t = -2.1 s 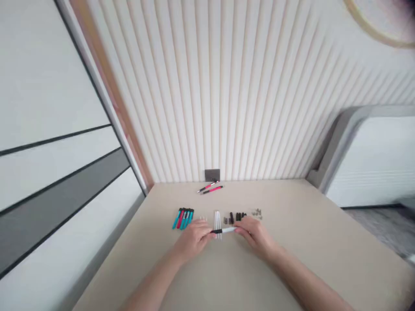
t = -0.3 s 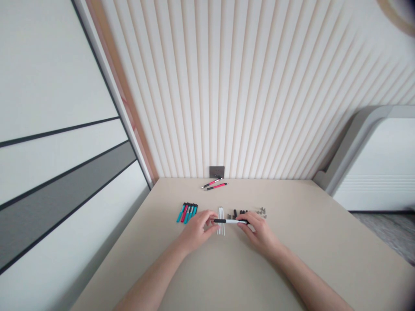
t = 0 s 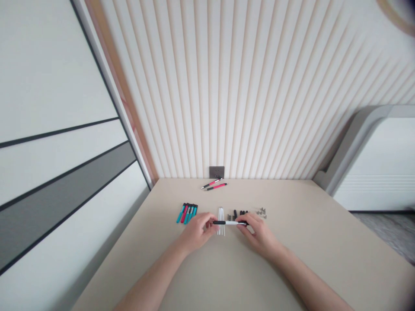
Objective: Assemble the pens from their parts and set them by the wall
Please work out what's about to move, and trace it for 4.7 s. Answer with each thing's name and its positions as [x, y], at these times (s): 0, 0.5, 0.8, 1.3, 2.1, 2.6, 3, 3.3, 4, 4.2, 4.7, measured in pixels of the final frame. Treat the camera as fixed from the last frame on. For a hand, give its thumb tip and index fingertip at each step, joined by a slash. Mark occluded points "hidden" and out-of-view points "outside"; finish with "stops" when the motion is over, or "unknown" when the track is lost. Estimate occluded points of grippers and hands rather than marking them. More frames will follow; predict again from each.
black pen grip section: [219, 223] [223, 228] [224, 227] [224, 227] [222, 227] [222, 226] [223, 226] [219, 221] [211, 212] [211, 212] [211, 216]
left hand: [218, 225]/[216, 226] [220, 228]/[216, 235] [219, 225]/[212, 238] [220, 230]/[220, 229] [224, 232]/[226, 229] [223, 227]/[222, 231] [221, 229]/[229, 222] [216, 223]/[223, 221] [212, 212]/[214, 209] stops
right hand: [239, 226]/[237, 224] [237, 230]/[230, 229] [237, 230]/[234, 229] [236, 231]/[231, 229] [231, 232]/[226, 225] [234, 231]/[228, 227] [236, 228]/[234, 230] [241, 224]/[239, 227] [243, 227]/[240, 229] stops

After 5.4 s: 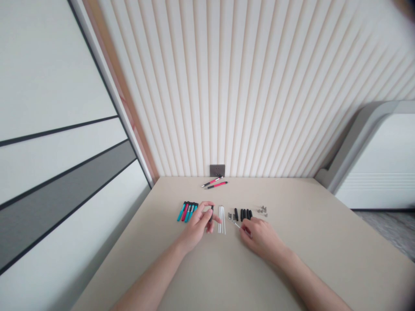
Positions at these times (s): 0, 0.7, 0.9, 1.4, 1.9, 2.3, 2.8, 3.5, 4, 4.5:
white pen barrel with black clip: [240, 228] [238, 230] [242, 234] [253, 245] [253, 245] [253, 245] [253, 245] [253, 245] [253, 245] [237, 229]
black pen grip section: [211, 213] [223, 219] [229, 229] [230, 224] [254, 213] stops
left hand: [213, 210]/[215, 208] [221, 222]/[224, 220] [225, 229]/[228, 229] [225, 225]/[226, 219] [219, 221]/[221, 226] [218, 221]/[221, 227] stops
right hand: [245, 229]/[246, 235] [241, 232]/[242, 235] [238, 230]/[234, 226] [235, 228]/[232, 228] [255, 215]/[253, 214] [256, 216]/[254, 214] [256, 218]/[255, 214] [257, 222]/[254, 212] [257, 221]/[253, 215] [240, 235]/[238, 231]

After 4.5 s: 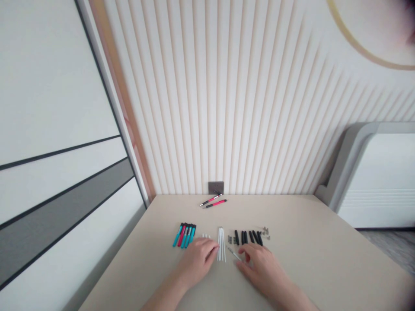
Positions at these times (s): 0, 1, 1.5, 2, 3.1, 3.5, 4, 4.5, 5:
white pen barrel with black clip: [239, 258] [216, 252] [213, 240] [212, 239] [212, 245] [214, 253] [208, 262] stops
white ink refill: [233, 253] [215, 228] [219, 237] [220, 234] [219, 233] [223, 237] [232, 238] [224, 249] [224, 244]
small metal spring: [230, 250] [215, 220] [225, 231] [233, 225] [232, 239] [231, 240] [230, 240] hidden hidden
left hand: [216, 248]/[219, 254] [221, 244]/[221, 230] [217, 244]/[224, 238] [214, 242]/[221, 243] [216, 245]/[220, 242] [221, 252]/[225, 249] [216, 244]/[219, 244] [216, 251]/[220, 249] [217, 252]/[224, 248]
right hand: [243, 263]/[240, 258] [216, 232]/[214, 235] [228, 229]/[227, 234] [235, 222]/[233, 227] [236, 234]/[233, 237] [223, 238]/[223, 245] [232, 229]/[232, 237] [229, 253]/[224, 245] [227, 251]/[221, 252]

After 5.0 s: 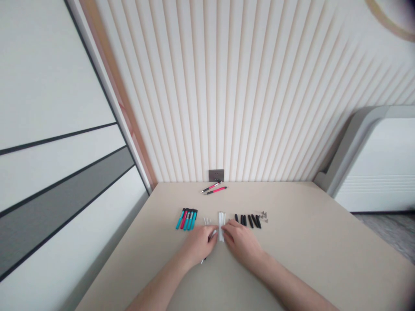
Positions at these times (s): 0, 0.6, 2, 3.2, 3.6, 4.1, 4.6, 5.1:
white pen barrel with black clip: [209, 244] [211, 242] [228, 217] [231, 216] [230, 217] [230, 217] [229, 216] [222, 228]
small white click mechanism piece: hidden hidden [220, 229] [202, 220] [203, 222] stops
left hand: [217, 234]/[224, 231] [218, 224]/[220, 222] [223, 230]/[225, 237] [200, 222]/[202, 224] [201, 224]/[203, 225] [202, 225]/[204, 223] [201, 215]/[202, 214] [221, 231]/[221, 235]
right hand: [227, 233]/[221, 234] [224, 231]/[217, 231] [232, 214]/[228, 218] [231, 217]/[228, 217] [231, 218]/[228, 219] [230, 219]/[226, 218] [231, 219]/[228, 211] [226, 226]/[222, 218]

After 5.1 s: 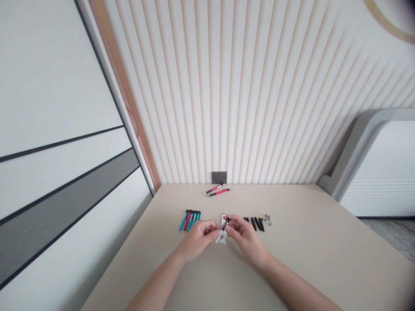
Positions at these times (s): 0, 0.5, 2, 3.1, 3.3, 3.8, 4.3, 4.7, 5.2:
white pen barrel with black clip: [223, 229] [181, 205] [181, 219] stops
red pen with black grip: [219, 192] [219, 192] [216, 194] [230, 226] [231, 228] [232, 230] [233, 226] [229, 220] [231, 218]
silver cone pen tip: [208, 196] [208, 196] [206, 195] [215, 224] [217, 226] [218, 229] [218, 226] [213, 221] [213, 219]
left hand: [222, 231]/[223, 236] [178, 209]/[179, 211] [178, 218]/[177, 225] [215, 226]/[218, 225] [217, 228]/[219, 228] [218, 231]/[221, 232] [217, 228]/[220, 229] [212, 222]/[215, 224] [213, 222]/[213, 221]
right hand: [227, 227]/[223, 219] [226, 233]/[219, 233] [227, 195]/[225, 195] [240, 227]/[235, 228] [239, 229]/[235, 232] [238, 231]/[236, 234] [240, 229]/[236, 226] [247, 219]/[242, 220] [248, 218]/[244, 217]

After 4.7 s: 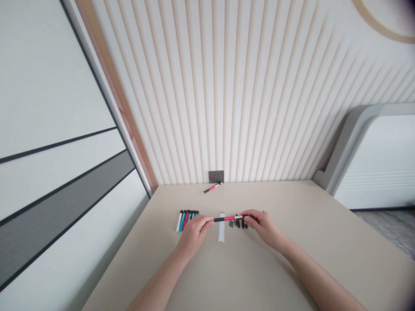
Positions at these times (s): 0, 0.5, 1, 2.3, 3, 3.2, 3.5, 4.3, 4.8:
red pen with black grip: [228, 219] [229, 217] [230, 217] [220, 233] [214, 219] [215, 218] [215, 219] [224, 231] [226, 228]
silver cone pen tip: [212, 220] [212, 218] [212, 221] [221, 208] [271, 208] [271, 215] [268, 217] stops
left hand: [211, 222]/[214, 224] [212, 222]/[212, 220] [212, 221]/[212, 227] [227, 234]/[228, 244] [217, 224]/[220, 216] [216, 222]/[217, 217] [215, 222]/[218, 218] [223, 235]/[226, 234] [218, 229]/[221, 227]
right hand: [246, 217]/[241, 218] [246, 216]/[242, 215] [246, 216]/[242, 216] [228, 240]/[220, 235] [272, 208]/[270, 209] [274, 217]/[274, 219] [271, 219]/[270, 219] [241, 228]/[242, 240] [243, 222]/[244, 241]

